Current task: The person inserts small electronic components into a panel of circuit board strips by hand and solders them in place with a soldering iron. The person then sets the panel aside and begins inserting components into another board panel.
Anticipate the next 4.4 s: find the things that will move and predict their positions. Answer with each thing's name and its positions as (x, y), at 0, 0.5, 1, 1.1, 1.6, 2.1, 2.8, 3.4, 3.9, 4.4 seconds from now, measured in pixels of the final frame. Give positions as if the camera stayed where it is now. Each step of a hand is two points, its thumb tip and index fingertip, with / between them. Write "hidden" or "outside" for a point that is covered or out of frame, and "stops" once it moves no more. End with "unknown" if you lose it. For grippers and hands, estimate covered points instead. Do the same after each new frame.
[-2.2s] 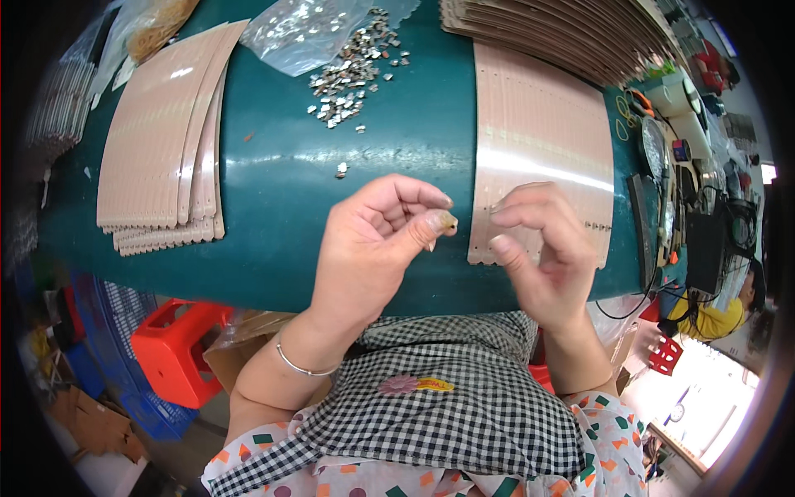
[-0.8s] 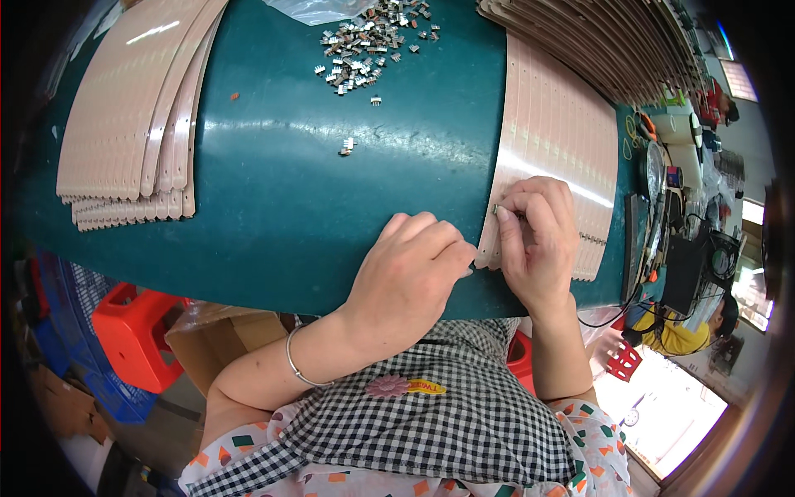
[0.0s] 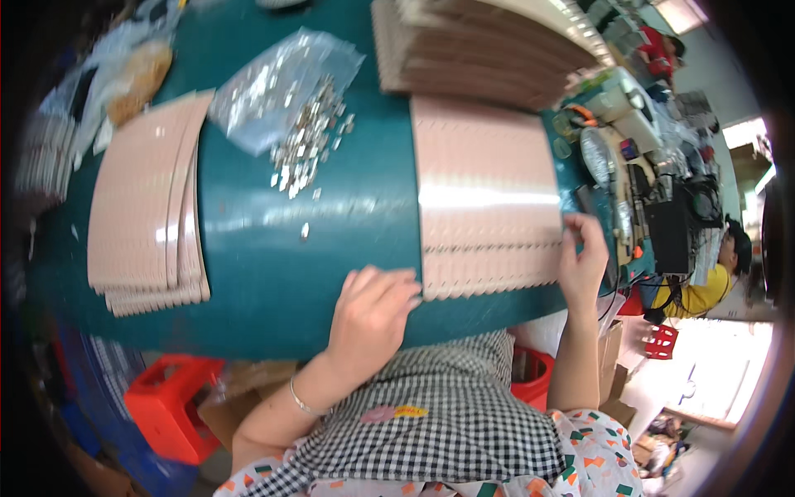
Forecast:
pink and white LED circuit board panel: (487, 199) (483, 216) (508, 240) (499, 242) (493, 242) (497, 240) (508, 241) (515, 242) (520, 242) (513, 238)
left hand: (410, 300)/(413, 291) (379, 309)/(388, 299) (368, 292)/(336, 263) (359, 281)/(347, 260) (360, 280)/(360, 264) (370, 279)/(354, 261) (393, 292)/(391, 266) (390, 296)/(360, 257) (365, 291)/(310, 246) (404, 309)/(364, 272)
right hand: (569, 234)/(569, 221) (554, 272)/(553, 263) (608, 282)/(604, 223) (604, 280)/(605, 228) (601, 284)/(606, 245) (611, 284)/(609, 250) (610, 282)/(613, 249) (601, 282)/(604, 249) (596, 273)/(619, 244) (615, 287)/(619, 237)

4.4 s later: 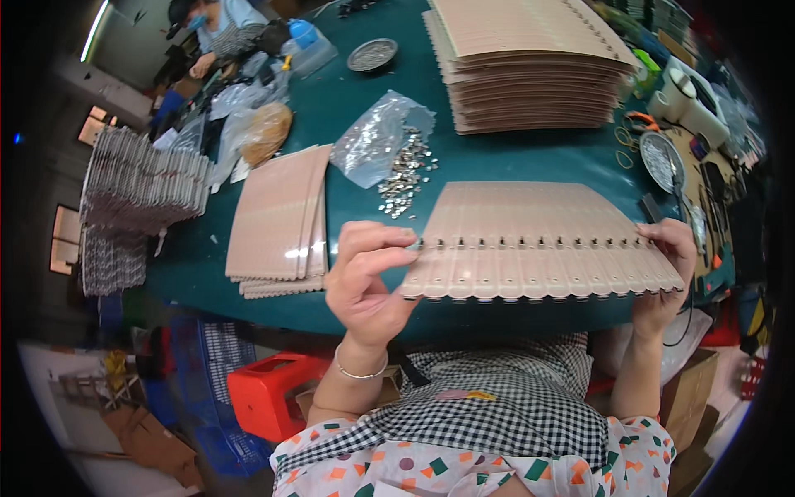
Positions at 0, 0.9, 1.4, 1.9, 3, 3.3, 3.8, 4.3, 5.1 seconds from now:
pink and white LED circuit board panel: (532, 234) (532, 240) (518, 247) (522, 223) (584, 245) (624, 270) (577, 243) (538, 216) (538, 216)
left hand: (440, 280)/(410, 251) (463, 279)/(458, 246) (420, 293)/(400, 279) (367, 237)/(373, 245) (595, 263)/(608, 209) (718, 266)/(754, 250) (528, 367)/(551, 343) (460, 378)/(466, 361) (437, 378)/(436, 373)
right hand: (645, 279)/(656, 230) (638, 274)/(656, 229) (627, 274)/(647, 232) (649, 219)/(657, 216) (748, 279)/(728, 256) (702, 311)/(703, 314) (649, 297)/(636, 310) (597, 288)/(582, 300) (540, 366)/(542, 362)

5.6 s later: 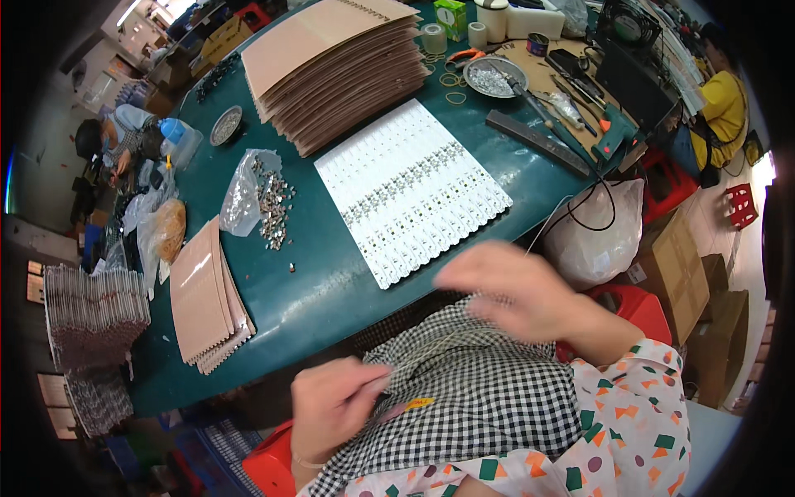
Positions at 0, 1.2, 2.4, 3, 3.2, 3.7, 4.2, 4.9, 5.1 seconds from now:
soldering iron with dark handle: (550, 121) (550, 121) (578, 182) (553, 184) (551, 185) (545, 183) (529, 109) (540, 192) (538, 191)
thin solder wire: hidden (288, 355) (471, 183) (479, 186) (477, 186) (482, 185) (475, 188) stops
left hand: (379, 379)/(385, 371) (142, 362)/(159, 346) (464, 186)/(464, 178) (468, 195)/(466, 192) (466, 195)/(466, 190) (471, 193)/(470, 188) (467, 194)/(466, 190) stops
right hand: (469, 301)/(453, 289) (547, 122)/(533, 123) (568, 184)/(576, 166) (545, 188)/(548, 172) (543, 189)/(545, 175) (539, 189)/(542, 172) (524, 111)/(521, 96) (540, 194)/(540, 179) (539, 193)/(539, 178)

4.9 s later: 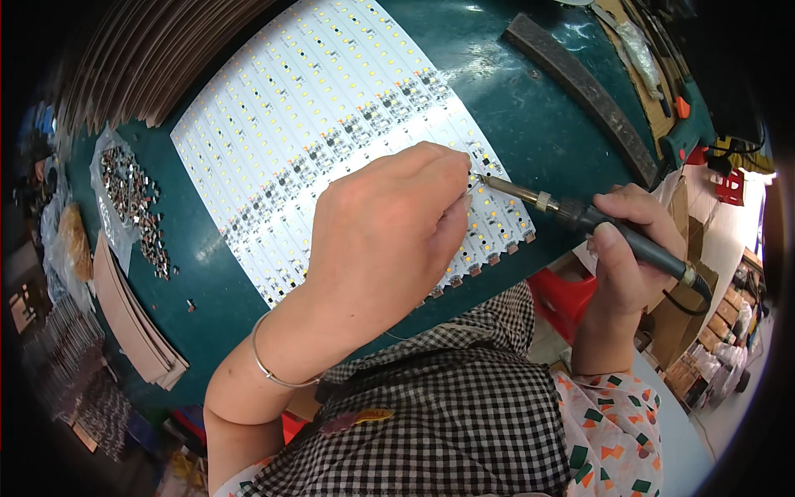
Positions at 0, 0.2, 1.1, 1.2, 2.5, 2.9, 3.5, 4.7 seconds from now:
soldering iron with dark handle: (590, 220) (588, 218) (578, 233) (570, 232) (548, 248) (545, 252) (630, 42) (527, 264)
thin solder wire: (471, 184) (471, 184) (451, 197) (449, 196) (431, 207) (436, 207) (415, 239) (416, 220)
left hand: (448, 201)/(449, 197) (448, 196)/(449, 192) (432, 210)/(435, 203) (430, 207)/(433, 201) (414, 218)/(418, 210) (422, 216)/(426, 208) (411, 244)/(410, 245) (404, 230)/(403, 227)
right hand: (594, 232)/(600, 200) (591, 233)/(599, 197) (585, 249)/(595, 210) (575, 246)/(586, 207) (554, 267)/(568, 223) (550, 271)/(566, 232) (650, 63)/(657, 48) (547, 284)/(556, 246)

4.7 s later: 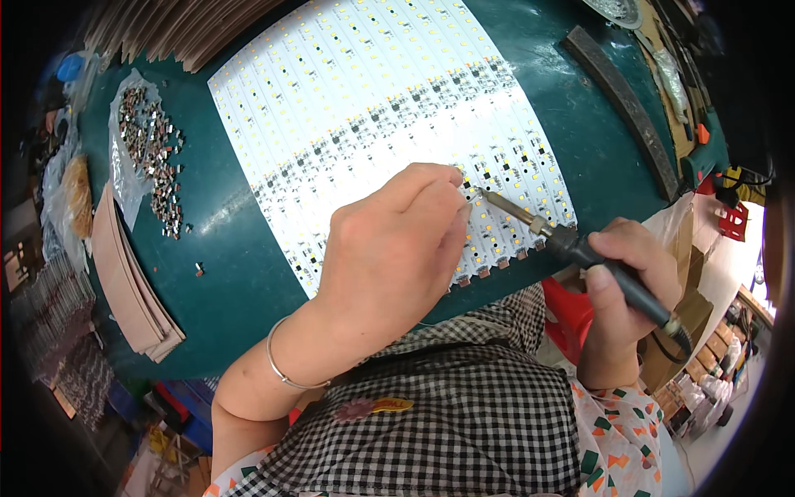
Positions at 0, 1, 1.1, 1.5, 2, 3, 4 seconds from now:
soldering iron with dark handle: (578, 251) (688, 103) (660, 75) (600, 247) (559, 254) (540, 262) (632, 54)
thin solder wire: (470, 200) (462, 207) (464, 208) (443, 217) (452, 208) (428, 221) (411, 251)
left hand: (455, 209)/(457, 205) (447, 215)/(452, 210) (447, 217)/(453, 210) (427, 226)/(430, 219) (435, 218)/(440, 214) (409, 231)/(413, 226) (386, 258)/(385, 254)
right hand: (588, 276)/(599, 240) (681, 122)/(684, 92) (656, 76)/(665, 49) (613, 265)/(633, 225) (568, 277)/(584, 241) (548, 287)/(568, 250) (631, 44)/(641, 19)

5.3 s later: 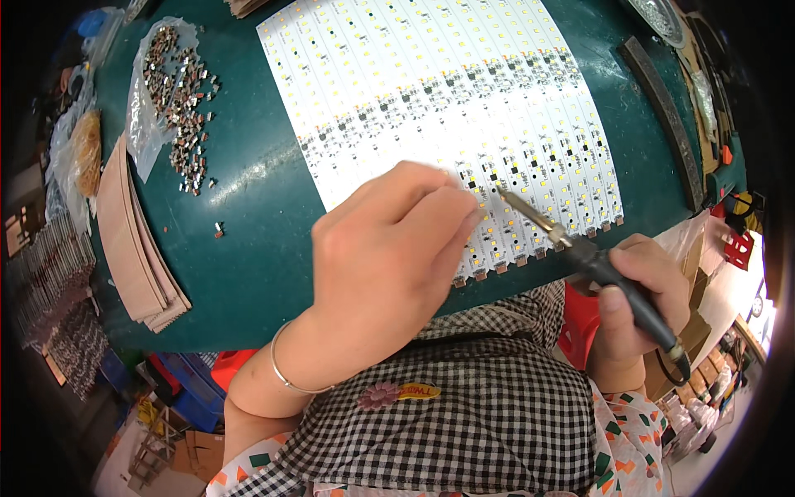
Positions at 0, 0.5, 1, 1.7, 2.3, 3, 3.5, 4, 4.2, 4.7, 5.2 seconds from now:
soldering iron with dark handle: (591, 261) (598, 252) (558, 264) (704, 84) (551, 267) (538, 281) (529, 283) (517, 285) (515, 287) (513, 286) (702, 98)
thin solder wire: (481, 209) (436, 226) (449, 214) (450, 222) (430, 216) (436, 218) (409, 226) (415, 220) (420, 221) (416, 216) (380, 277)
left hand: (445, 213)/(451, 211) (410, 233)/(414, 231) (428, 223)/(432, 219) (430, 229)/(431, 224) (414, 232)/(416, 228) (418, 224)/(423, 221) (392, 234)/(388, 232) (401, 228)/(402, 222) (403, 228)/(405, 222) (402, 222)/(402, 217) (356, 276)/(356, 277)
right hand: (594, 290)/(612, 255) (597, 289)/(619, 249) (563, 291)/(580, 257) (691, 87)/(699, 64) (560, 290)/(578, 260) (545, 310)/(569, 274) (534, 310)/(559, 282) (518, 312)/(544, 287) (516, 312)/(539, 291) (519, 310)/(542, 289) (691, 68)/(706, 58)

